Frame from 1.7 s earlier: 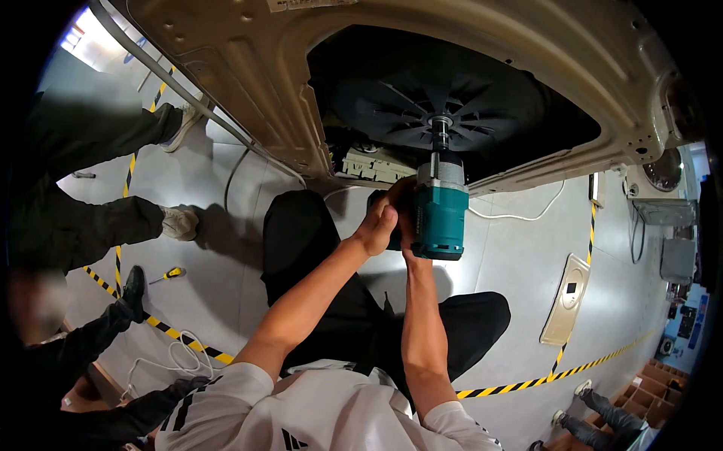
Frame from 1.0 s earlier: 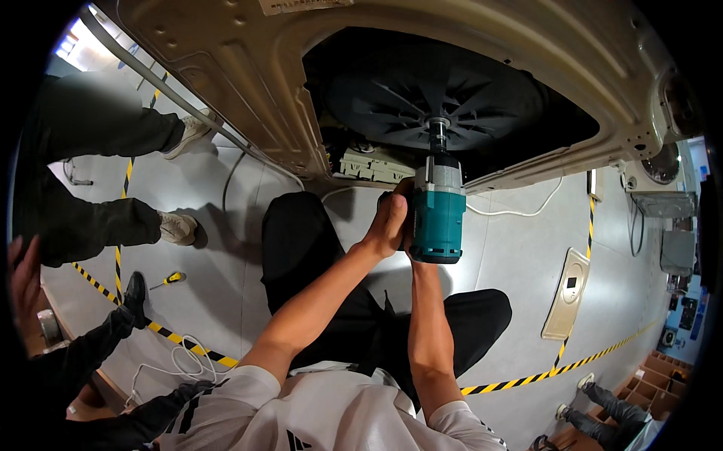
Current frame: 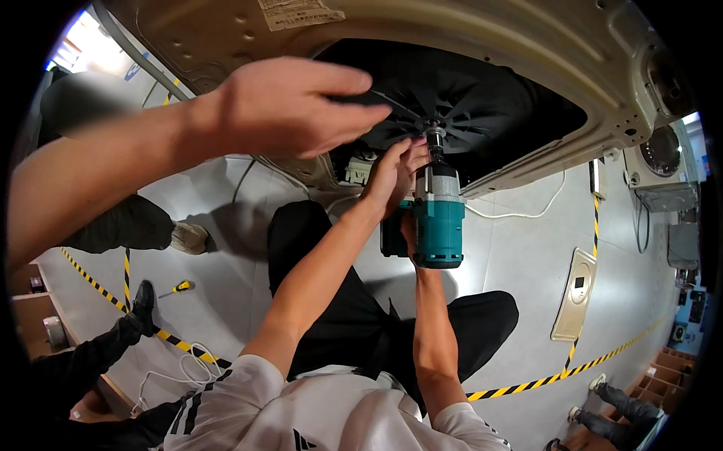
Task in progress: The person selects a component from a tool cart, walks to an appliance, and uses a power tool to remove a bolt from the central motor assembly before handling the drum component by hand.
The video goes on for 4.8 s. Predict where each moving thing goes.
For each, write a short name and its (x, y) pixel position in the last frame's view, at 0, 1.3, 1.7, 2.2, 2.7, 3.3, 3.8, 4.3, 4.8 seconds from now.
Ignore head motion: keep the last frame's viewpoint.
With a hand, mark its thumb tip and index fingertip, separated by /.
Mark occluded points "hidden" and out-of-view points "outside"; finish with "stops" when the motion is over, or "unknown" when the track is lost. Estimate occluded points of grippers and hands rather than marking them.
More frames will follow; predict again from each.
teal cordless impact wrench: (436, 219) (436, 217) (435, 218) (437, 220) (436, 220) (432, 221) (431, 238) (442, 300) (507, 369)
short silver bolt: hidden hidden hidden hidden hidden (432, 127) (435, 149) (428, 192) (472, 237)
left hand: (400, 136)/(425, 145) (389, 116)/(433, 136) (392, 116)/(435, 136) (392, 115)/(435, 135) (391, 115)/(435, 134) (411, 125)/(432, 138) (425, 145)/(442, 154) (413, 184)/(426, 183) (459, 248)/(461, 248)
right hand: (403, 217)/(410, 203) (405, 212)/(409, 207) (408, 209)/(411, 210) (409, 213)/(412, 213) (408, 213)/(411, 213) (407, 214)/(410, 214) (405, 234)/(409, 232) (415, 283)/(423, 283) (482, 347)/(507, 333)

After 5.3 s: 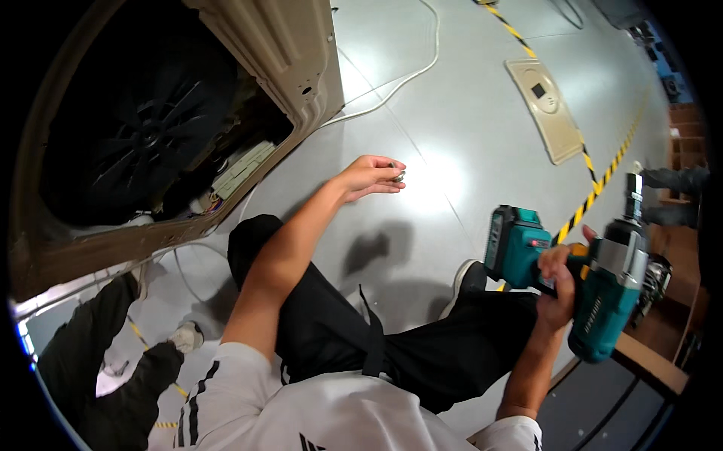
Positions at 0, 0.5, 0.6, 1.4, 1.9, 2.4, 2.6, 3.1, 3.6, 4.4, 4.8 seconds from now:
teal cordless impact wrench: (596, 284) (628, 293) (627, 297) (536, 326) (521, 325) (536, 282) (543, 241) (537, 190) (534, 180) (505, 264) (505, 264)
short silver bolt: (398, 175) (448, 185) (470, 179) (546, 151) (545, 145) (536, 147) stops
left hand: (399, 172)/(404, 170) (446, 189)/(444, 185) (467, 184)/(465, 181) (538, 151)/(538, 152) (535, 137)/(531, 137) (515, 148)/(512, 133) (496, 159)/(493, 148) (392, 211)/(387, 202) (319, 214)/(310, 205) (106, 180)/(65, 182) (98, 160)/(58, 163)
right hand: (562, 266)/(583, 223) (623, 267)/(634, 243) (628, 269)/(637, 250) (529, 312)/(537, 310) (517, 310)/(517, 314) (527, 278)/(530, 276) (536, 256)/(549, 239) (537, 202)/(545, 185) (532, 191)/(545, 178) (309, 167)/(302, 148) (235, 120)/(258, 87)

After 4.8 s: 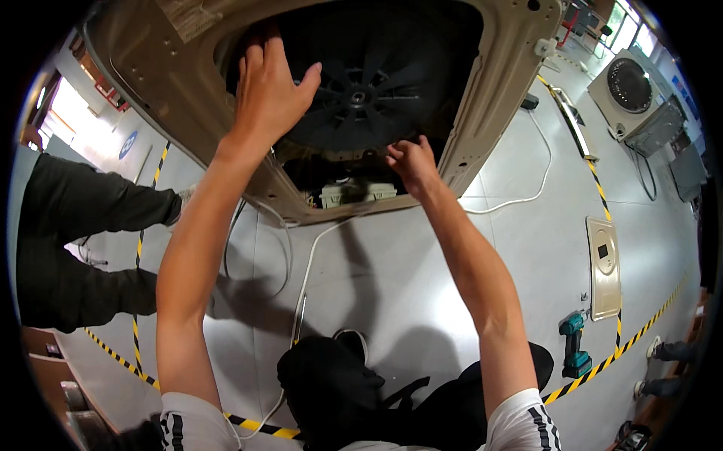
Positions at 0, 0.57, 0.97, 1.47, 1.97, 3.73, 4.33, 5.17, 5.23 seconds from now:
black spoked drum pulley: (358, 98) (361, 98) (360, 100) (386, 100) (376, 105) (373, 100) (340, 105) (332, 101) (331, 101)
left hand: (311, 68)/(280, 30) (316, 70)/(278, 33) (313, 71)/(280, 41) (339, 115)/(288, 79) (349, 154)/(342, 156) (320, 129)/(331, 131) (303, 130)/(319, 133) (315, 93)/(295, 46) (313, 90)/(287, 42)
right hand: (398, 146)/(421, 136) (404, 139)/(410, 133) (405, 139)/(424, 133) (418, 139)/(438, 131) (425, 80)/(453, 40) (405, 73)/(425, 19) (407, 158)/(426, 136) (417, 126)/(399, 131) (415, 127)/(397, 134)

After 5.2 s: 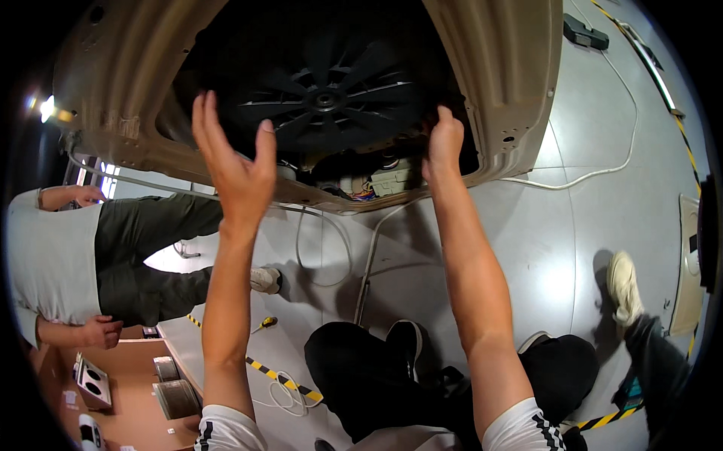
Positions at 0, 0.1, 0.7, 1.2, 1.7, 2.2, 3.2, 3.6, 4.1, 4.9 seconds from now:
black spoked drum pulley: (324, 100) (324, 100) (329, 105) (357, 99) (373, 90) (371, 86) (365, 87) (370, 84) (372, 85) (388, 68)
left hand: (265, 122)/(218, 92) (266, 118)/(213, 90) (265, 113)/(203, 98) (272, 110)/(214, 107) (275, 107)/(214, 106) (293, 113)/(218, 105) (296, 121)/(330, 127) (307, 114)/(326, 123) (298, 120)/(321, 125) (336, 137)/(332, 137)
right hand: (441, 98)/(421, 109) (438, 101)/(420, 113) (442, 108)/(433, 107) (448, 92)/(445, 88) (455, 87)/(448, 84) (438, 93)/(437, 98) (396, 110)/(392, 87) (408, 108)/(397, 83) (414, 119)/(409, 88) (443, 93)/(429, 99)

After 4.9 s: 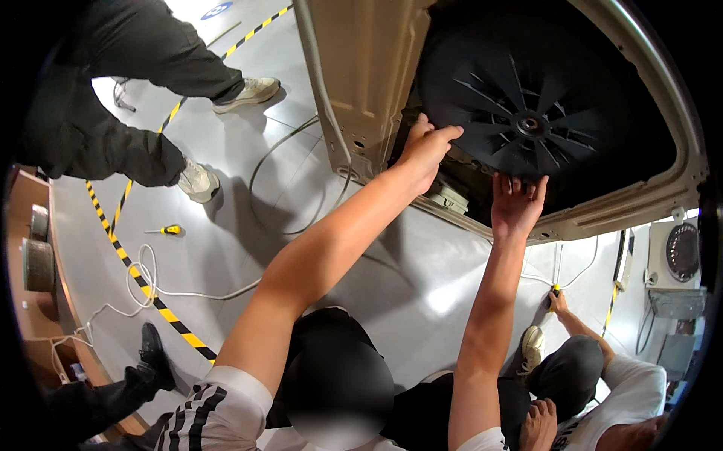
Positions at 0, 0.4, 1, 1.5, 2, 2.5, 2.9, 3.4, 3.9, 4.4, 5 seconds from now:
black spoked drum pulley: (530, 124) (535, 128) (511, 123) (491, 108) (492, 107) (501, 114) (513, 124) (526, 135) (522, 146) (488, 134) (508, 122)
left hand: (463, 128)/(450, 121) (461, 132)/(450, 124) (451, 124)/(439, 120) (444, 130)/(445, 129) (443, 141)/(443, 134) (447, 143)/(450, 134) (457, 146)/(447, 139) (461, 147)/(455, 138) (461, 147)/(456, 142) (512, 101)/(547, 59) (565, 80)/(554, 31)
right hand: (547, 178)/(530, 167) (555, 181)/(529, 160) (538, 187)/(507, 158) (528, 177)/(495, 151) (530, 176)/(508, 156) (539, 180)/(524, 162) (533, 181)/(505, 155) (537, 181)/(511, 154) (542, 187)/(523, 166) (534, 186)/(513, 165) (524, 183)/(503, 160)

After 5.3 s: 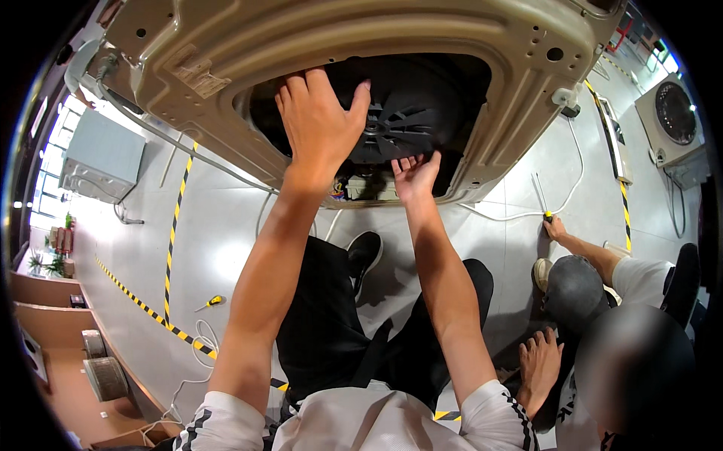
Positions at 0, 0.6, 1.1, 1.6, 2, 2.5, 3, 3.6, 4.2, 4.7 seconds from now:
left hand: (363, 85)/(325, 59) (351, 94)/(310, 71) (334, 101)/(279, 98) (320, 94)/(276, 95) (320, 92)/(275, 90) (330, 94)/(279, 91) (337, 94)/(281, 85) (342, 106)/(284, 88) stops
right hand: (436, 148)/(415, 141) (445, 146)/(432, 142) (446, 148)/(435, 138) (441, 152)/(435, 147) (441, 148)/(434, 146) (446, 151)/(435, 142) (450, 149)/(443, 136) (446, 149)/(440, 138) (439, 152)/(433, 141) (449, 156)/(439, 147)

